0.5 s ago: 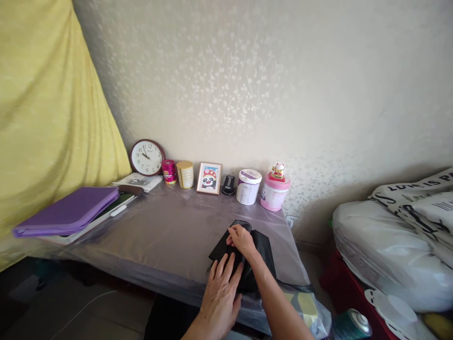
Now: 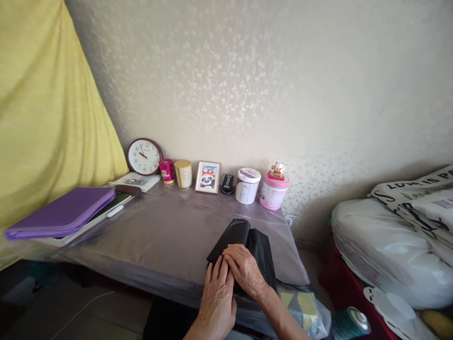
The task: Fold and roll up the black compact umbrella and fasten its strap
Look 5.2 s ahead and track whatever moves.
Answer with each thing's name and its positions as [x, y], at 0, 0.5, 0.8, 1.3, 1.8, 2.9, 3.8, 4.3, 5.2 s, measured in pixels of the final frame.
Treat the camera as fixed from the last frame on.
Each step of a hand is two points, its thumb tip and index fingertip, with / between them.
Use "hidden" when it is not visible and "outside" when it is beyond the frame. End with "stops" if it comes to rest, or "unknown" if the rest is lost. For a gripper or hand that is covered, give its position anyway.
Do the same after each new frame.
left hand: [230, 299]/[234, 264] [226, 300]/[233, 261] [222, 298]/[229, 259] [223, 293]/[228, 258] [224, 292]/[228, 259] [224, 296]/[228, 266] [232, 293]/[239, 268] [220, 297]/[235, 265] [216, 300]/[229, 262]
right hand: [229, 255]/[221, 253] [232, 233]/[227, 233] [234, 224]/[230, 227] [273, 234]/[269, 236] [272, 247]/[267, 253] [237, 225]/[236, 226] [231, 229]/[234, 226] [233, 237]/[227, 236] [231, 236]/[225, 237]

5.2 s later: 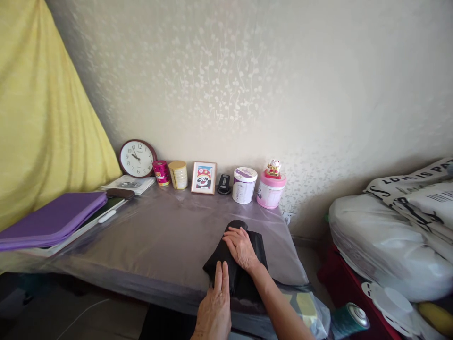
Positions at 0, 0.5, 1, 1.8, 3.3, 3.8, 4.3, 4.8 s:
left hand: [213, 305]/[227, 265] [218, 298]/[223, 263] [221, 290]/[219, 259] [220, 292]/[219, 261] [219, 296]/[216, 258] [218, 294]/[222, 264] [217, 295]/[219, 264] [218, 297]/[218, 264]
right hand: [227, 237]/[222, 239] [270, 235]/[265, 238] [265, 240]/[262, 245] [247, 227]/[250, 237] [228, 227]/[231, 226] [220, 234]/[220, 231] [229, 248]/[222, 243] [242, 221]/[242, 216]

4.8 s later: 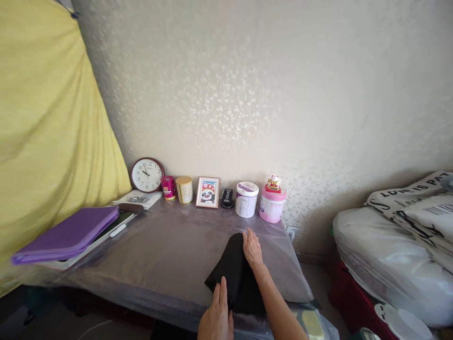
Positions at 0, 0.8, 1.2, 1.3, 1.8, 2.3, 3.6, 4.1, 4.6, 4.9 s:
black compact umbrella: [236, 271] [234, 274] [235, 276] [235, 276] [236, 273] [233, 265] [245, 260] [246, 264] [247, 268] [245, 270]
left hand: [223, 312]/[222, 278] [224, 316]/[229, 282] [231, 322]/[231, 327] [230, 320]/[234, 337] unknown
right hand: [244, 234]/[244, 229] [228, 256]/[240, 244] [230, 257]/[242, 245] [230, 257]/[242, 246] [230, 257]/[240, 247] [233, 249]/[244, 243] [249, 249]/[248, 243] [250, 250]/[245, 249] [249, 250]/[243, 251] [244, 251]/[244, 250]

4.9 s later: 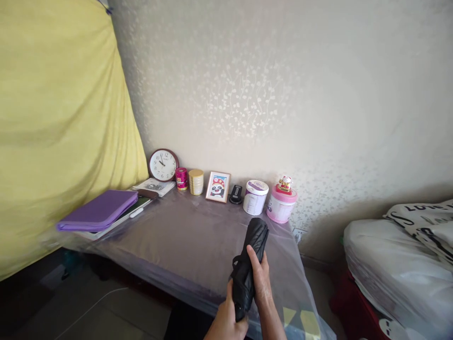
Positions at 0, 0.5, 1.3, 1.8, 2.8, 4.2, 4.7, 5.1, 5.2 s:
black compact umbrella: [249, 264] [248, 266] [249, 265] [248, 263] [239, 260] stops
left hand: [247, 318]/[238, 278] [250, 319]/[243, 283] [237, 316]/[231, 273] [232, 311]/[232, 270] [229, 287]/[234, 258] [219, 303]/[223, 265] [216, 301]/[223, 266] stops
right hand: [250, 247]/[250, 246] [250, 248]/[246, 249] [249, 251]/[249, 248] [246, 251]/[247, 249] [243, 260]/[243, 259] [251, 249]/[248, 246] [238, 259]/[229, 256] [273, 270]/[268, 266] [280, 272]/[274, 268]

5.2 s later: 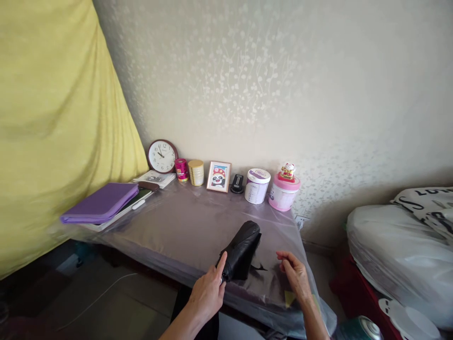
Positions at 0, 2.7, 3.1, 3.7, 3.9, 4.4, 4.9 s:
black compact umbrella: [240, 250] [267, 256] [253, 239] [262, 248] [265, 252] stops
left hand: [221, 282]/[225, 252] [243, 284]/[235, 300] unknown

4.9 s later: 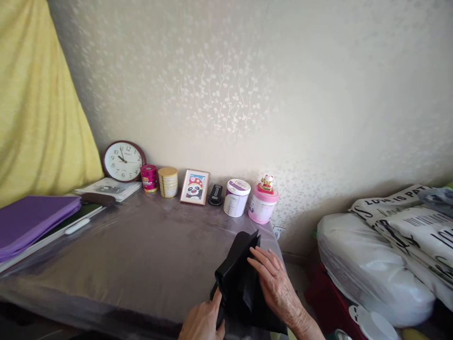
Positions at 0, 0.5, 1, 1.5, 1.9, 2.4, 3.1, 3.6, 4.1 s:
left hand: [220, 321]/[222, 287] [221, 317]/[216, 285] [220, 319]/[215, 281] [212, 331]/[219, 290] [213, 321]/[219, 289] [214, 317]/[232, 284] [211, 316]/[230, 284] [214, 323]/[228, 283] [214, 330]/[225, 284]
right hand: [265, 273]/[248, 261] [296, 293]/[284, 289] [247, 254]/[239, 248] [223, 245]/[222, 248] [221, 248]/[221, 251] [223, 251]/[220, 253] [231, 240]/[231, 247] [273, 244]/[270, 244] [265, 278]/[265, 278]

